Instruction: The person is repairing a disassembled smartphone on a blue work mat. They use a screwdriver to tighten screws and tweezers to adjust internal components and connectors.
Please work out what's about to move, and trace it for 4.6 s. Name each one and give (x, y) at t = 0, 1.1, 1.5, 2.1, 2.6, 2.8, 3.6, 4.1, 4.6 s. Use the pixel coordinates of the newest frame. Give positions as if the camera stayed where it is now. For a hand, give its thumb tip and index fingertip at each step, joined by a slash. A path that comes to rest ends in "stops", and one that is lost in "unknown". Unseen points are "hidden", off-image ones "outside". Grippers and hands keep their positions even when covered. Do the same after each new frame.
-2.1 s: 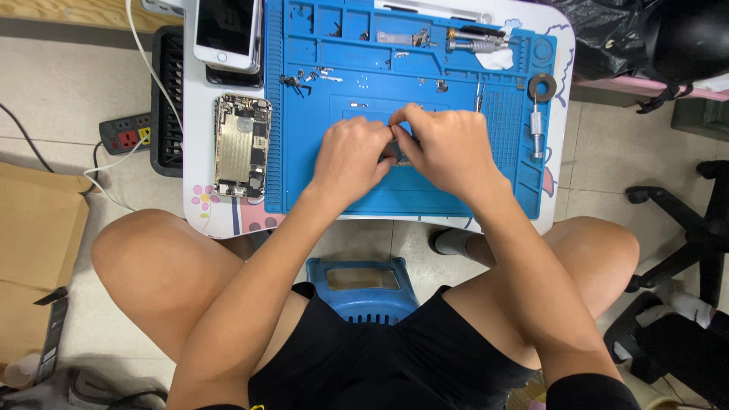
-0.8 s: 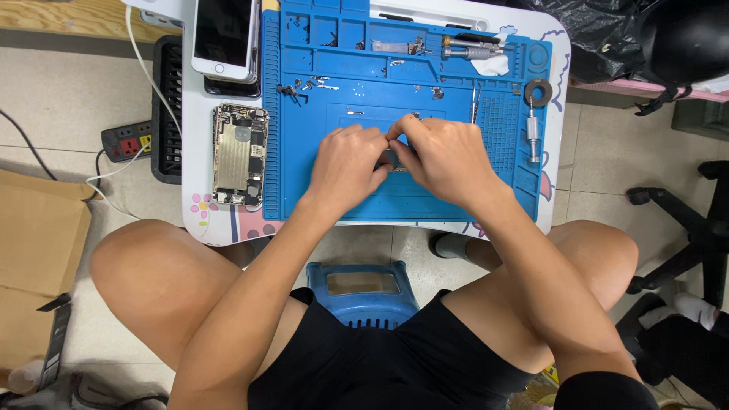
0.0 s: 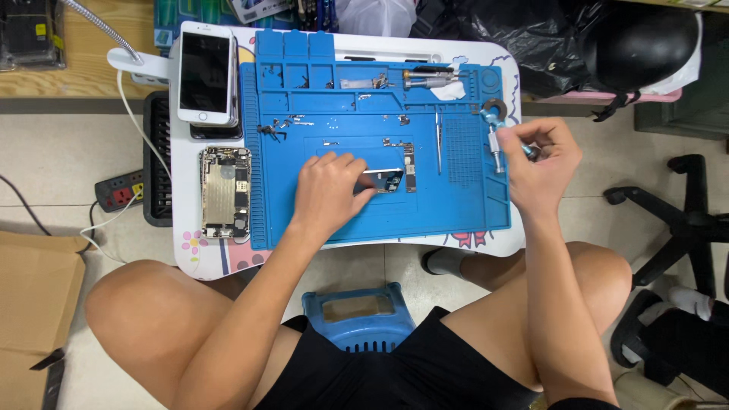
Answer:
open silver phone housing: (364, 182) (367, 182) (368, 198) (355, 197) (356, 188) stops
light blue precision screwdriver: (513, 136) (505, 143) (504, 146) stops
curved metal tweezers: (439, 143) (439, 143) (439, 143) (439, 131) (418, 116) (400, 102) (386, 101) stops
left hand: (368, 190)/(363, 179) (369, 190)/(359, 188) (373, 209)/(370, 183) (371, 180)/(369, 177) (369, 169)/(369, 168) (367, 164)/(365, 164) (358, 161)/(360, 164) (353, 179)/(358, 172) (354, 181)/(358, 171)
right hand: (502, 125)/(515, 127) (514, 152)/(514, 138) (481, 130)/(483, 122) (442, 138)/(447, 139) (418, 119)/(417, 115) (401, 106)/(398, 99) (391, 101)/(390, 100) stops

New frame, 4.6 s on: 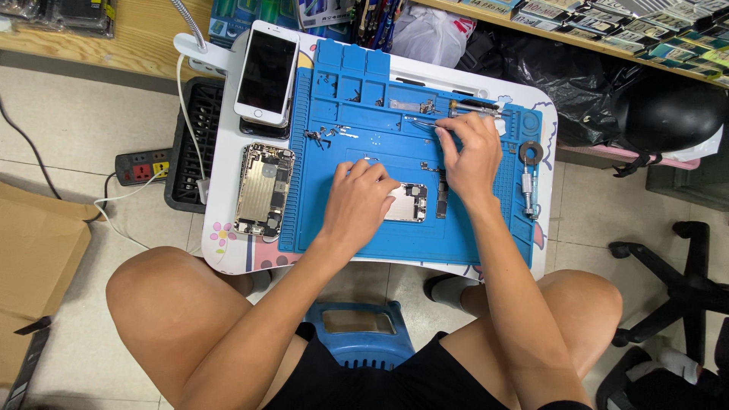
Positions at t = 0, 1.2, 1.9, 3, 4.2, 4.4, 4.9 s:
curved metal tweezers: (435, 125) (437, 191) (424, 199) (422, 196) (432, 192) (433, 200) (418, 219)
left hand: (391, 198)/(397, 189) (393, 183)/(395, 175) (391, 186)/(391, 175) (391, 186)/(390, 175) (399, 189)/(402, 184) (389, 202)/(393, 195) (377, 221)/(379, 218)
right hand: (440, 127)/(439, 125) (444, 189)/(439, 187) (427, 194)/(429, 203) (423, 195)/(428, 199) (440, 188)/(434, 191) (436, 197)/(433, 201) (421, 215)/(420, 219)

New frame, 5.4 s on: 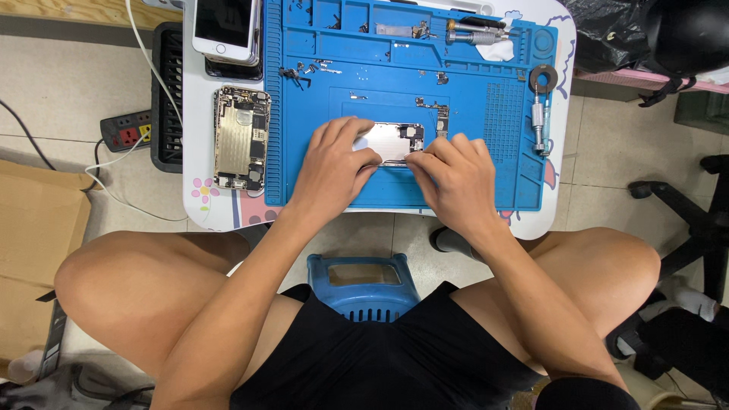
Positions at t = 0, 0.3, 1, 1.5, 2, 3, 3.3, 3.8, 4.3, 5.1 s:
curved metal tweezers: (410, 162) (409, 162) (409, 163) (410, 161) (429, 146) (414, 161) (415, 159) (431, 149) (436, 156) (433, 167)
left hand: (372, 167)/(375, 163) (373, 167)/(378, 162) (372, 166)/(378, 160) (373, 168)/(377, 163) (372, 167)/(377, 163) (373, 168)/(377, 161) (370, 168)/(379, 140) (370, 170)/(386, 125) (368, 162)/(389, 141) (368, 148)/(383, 136)
right hand: (412, 159)/(412, 164) (413, 159)/(412, 162) (412, 161)/(411, 162) (414, 160)/(413, 162) (432, 146)/(429, 144) (416, 158)/(413, 160) (416, 158)/(414, 158) (432, 147)/(428, 144) (440, 155)/(434, 151) (435, 170)/(431, 164)

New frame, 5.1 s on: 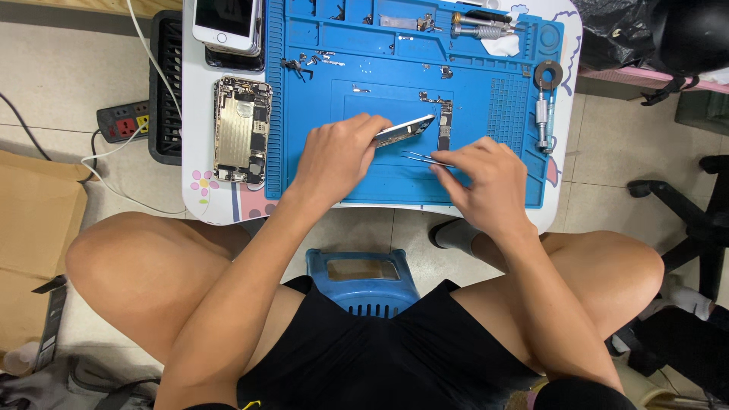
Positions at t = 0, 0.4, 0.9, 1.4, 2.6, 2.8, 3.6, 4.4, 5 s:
curved metal tweezers: (436, 162) (424, 182) (412, 176) (415, 168) (408, 167) stops
right hand: (438, 164)/(434, 159) (421, 184)/(427, 179) (412, 182)/(418, 180) (416, 172)/(419, 173) (408, 173)/(412, 172) stops

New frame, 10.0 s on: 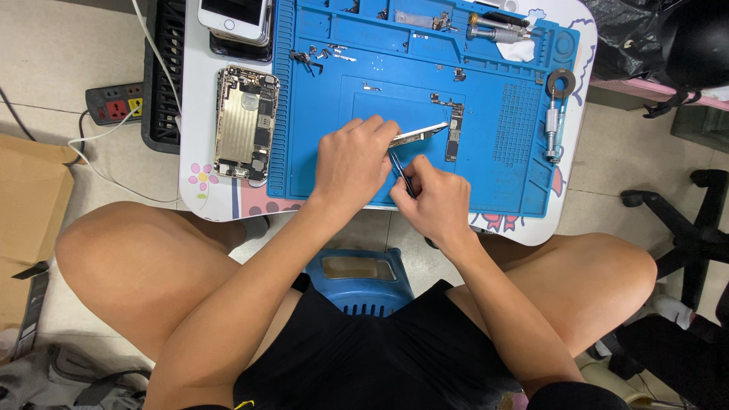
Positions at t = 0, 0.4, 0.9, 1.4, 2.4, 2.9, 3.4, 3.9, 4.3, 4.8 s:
curved metal tweezers: (404, 178) (404, 178) (405, 178) (404, 176) (411, 175) (425, 173) (523, 149) (515, 145) (533, 148) (556, 104)
left hand: (377, 154)/(391, 139) (377, 154)/(389, 140) (378, 154)/(391, 139) (378, 154)/(390, 140) (380, 153)/(391, 138) (384, 151)/(391, 138) (403, 146)/(399, 136) (401, 144)/(402, 140) (407, 145)/(408, 138) (416, 113)/(400, 137)
right hand: (404, 181)/(408, 178) (404, 182)/(408, 180) (404, 182)/(407, 179) (405, 182)/(408, 180) (410, 181)/(415, 178) (426, 179)/(430, 178) (518, 150)/(524, 149) (511, 151)/(518, 146) (549, 136)/(536, 123) (528, 107)/(524, 118)

